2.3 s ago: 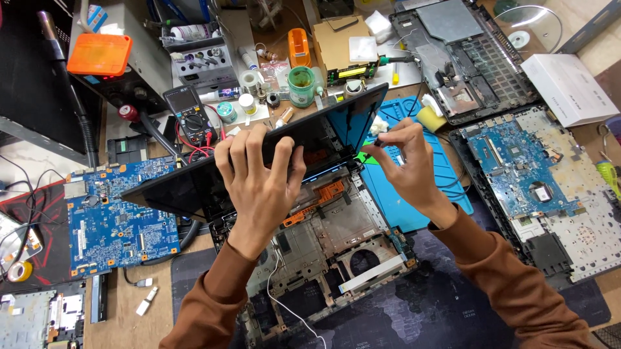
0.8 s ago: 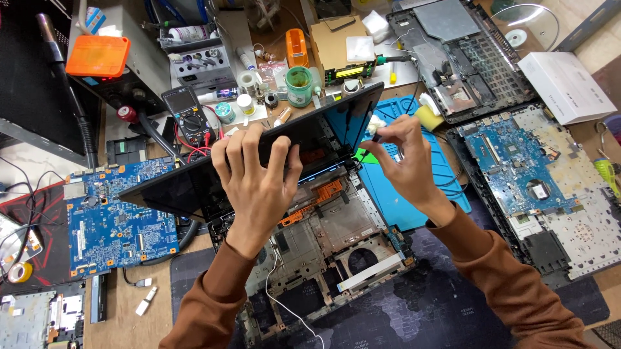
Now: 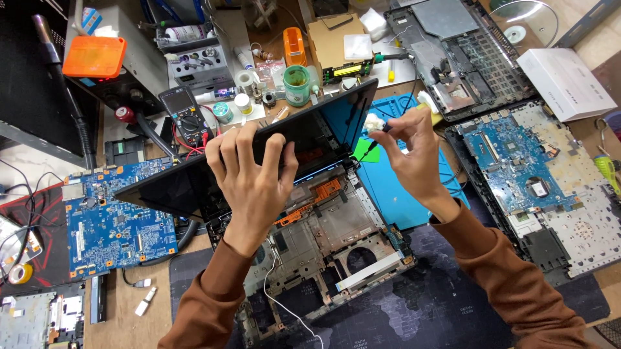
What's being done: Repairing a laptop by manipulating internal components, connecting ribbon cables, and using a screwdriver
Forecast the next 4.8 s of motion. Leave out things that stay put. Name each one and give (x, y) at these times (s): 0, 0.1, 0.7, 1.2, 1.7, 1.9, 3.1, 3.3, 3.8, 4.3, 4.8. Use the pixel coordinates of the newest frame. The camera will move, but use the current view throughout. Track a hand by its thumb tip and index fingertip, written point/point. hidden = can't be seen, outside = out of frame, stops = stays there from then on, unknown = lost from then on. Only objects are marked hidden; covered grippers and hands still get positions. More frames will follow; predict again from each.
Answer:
open disassembled laptop: (293, 205) (293, 203) (293, 206) (293, 207) (291, 205) (293, 202) (319, 169) (328, 167) (330, 171) (324, 175) (320, 172)
black-handled screwdriver: (372, 146) (370, 144) (368, 148) (365, 148) (424, 128) (424, 182) stops
thin white ribbon cable: (272, 298) (272, 298) (272, 298) (272, 298) (272, 298) (272, 298) (272, 298) (272, 298) (272, 298) (272, 298) (290, 256)
left hand: (288, 141)/(277, 141) (289, 142)/(277, 142) (292, 144)/(279, 143) (292, 145)/(280, 144) (287, 144)/(280, 137) (284, 140)/(272, 117) (323, 84)/(327, 69) (330, 79)/(337, 63) (323, 112)/(342, 90) (276, 154)/(311, 131) (284, 228)/(286, 216)
right hand: (379, 131)/(392, 121) (375, 133)/(389, 123) (371, 142)/(382, 135) (374, 139)/(378, 132) (423, 107)/(434, 89) (415, 150)/(417, 134) (398, 110)/(401, 101) (399, 109)/(412, 107) (403, 118)/(417, 118) (389, 149)/(400, 147) (310, 215)/(307, 214)

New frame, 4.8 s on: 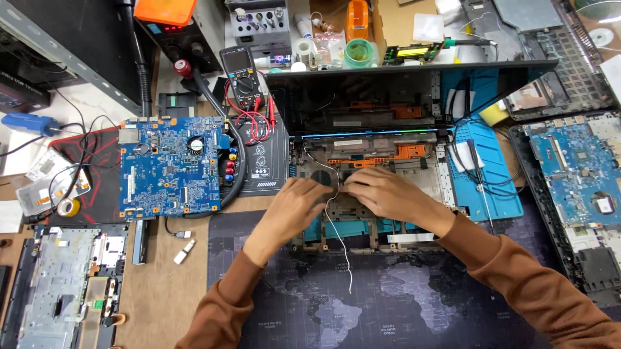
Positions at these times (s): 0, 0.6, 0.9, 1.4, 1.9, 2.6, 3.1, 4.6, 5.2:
thin white ribbon cable: (336, 231) (335, 218) (349, 218) (347, 228) (337, 226) (332, 223) (327, 225) (322, 234) (330, 230)
left hand: (325, 204)/(329, 193) (333, 197)/(330, 199) (335, 197)/(332, 199) (334, 210)/(332, 209) (323, 207)/(325, 207) (327, 198)/(329, 200) (322, 197)/(324, 201) (318, 212)/(317, 214) (305, 222)/(324, 208)
right hand: (356, 195)/(351, 194) (356, 196)/(348, 197) (356, 195)/(347, 197) (357, 198)/(344, 200) (357, 199)/(346, 202) (358, 198)/(343, 202) (358, 197)/(339, 201) (357, 202)/(335, 206) (340, 251)/(347, 248)

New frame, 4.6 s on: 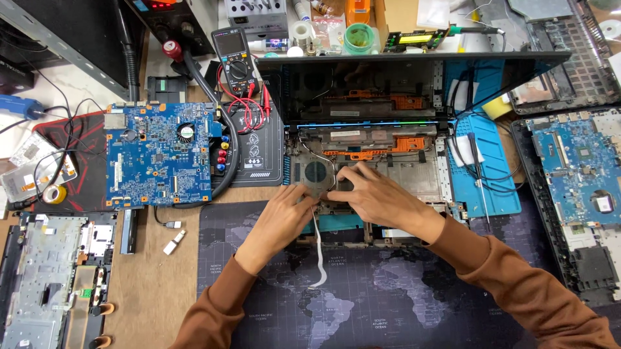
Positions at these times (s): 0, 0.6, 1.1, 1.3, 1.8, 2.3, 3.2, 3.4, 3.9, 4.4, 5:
open disassembled laptop: (372, 145) (372, 145) (372, 145) (372, 145) (372, 146) (373, 145) (371, 141) (372, 139) (374, 136) (374, 131) (373, 126)
thin white ribbon cable: (316, 228) (324, 223) (323, 217) (322, 217) (328, 218) (342, 221) (319, 190) (317, 189) (315, 182) (317, 180) (321, 193)
left hand: (312, 204)/(312, 207) (299, 214)/(319, 201) (286, 211)/(296, 188) (289, 213)/(297, 191) (284, 214)/(289, 187) (284, 214)/(286, 186) (285, 212)/(283, 185) (280, 209)/(278, 183) (284, 207)/(291, 196) (314, 213)/(316, 200) (303, 233)/(305, 233)
right hand: (352, 195)/(330, 199) (334, 245)/(341, 242) (342, 254)/(354, 257) (331, 252)/(342, 251) (345, 234)/(345, 229) (374, 258)/(368, 254) (321, 201)/(321, 204) (322, 202)/(323, 205) (324, 184)/(325, 187) (321, 192)/(325, 196) (341, 174)/(322, 175)

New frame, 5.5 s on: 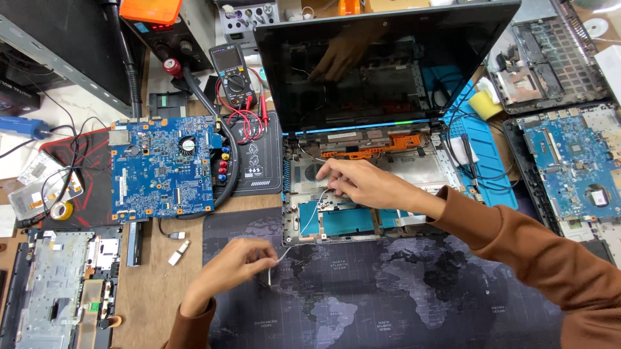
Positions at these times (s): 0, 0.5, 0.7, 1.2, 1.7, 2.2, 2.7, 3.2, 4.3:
thin white ribbon cable: (311, 215) (319, 216) (319, 212) (318, 212) (318, 220) (318, 220) (317, 220) (320, 228) (334, 249)
left hand: (276, 262)/(273, 269) (290, 206)/(295, 201) (314, 207)/(315, 203) (302, 210)/(311, 211) (303, 208)/(320, 209) (303, 212)/(321, 210) (301, 209)/(320, 206) (309, 202)/(321, 206) (362, 168)/(374, 168)
right hand: (333, 182)/(320, 182) (339, 194)/(333, 194) (342, 202)/(335, 202) (343, 201)/(336, 203) (347, 195)/(329, 201) (346, 197)/(328, 195) (342, 197)/(329, 195) (351, 203)/(340, 201) (409, 177)/(405, 176)

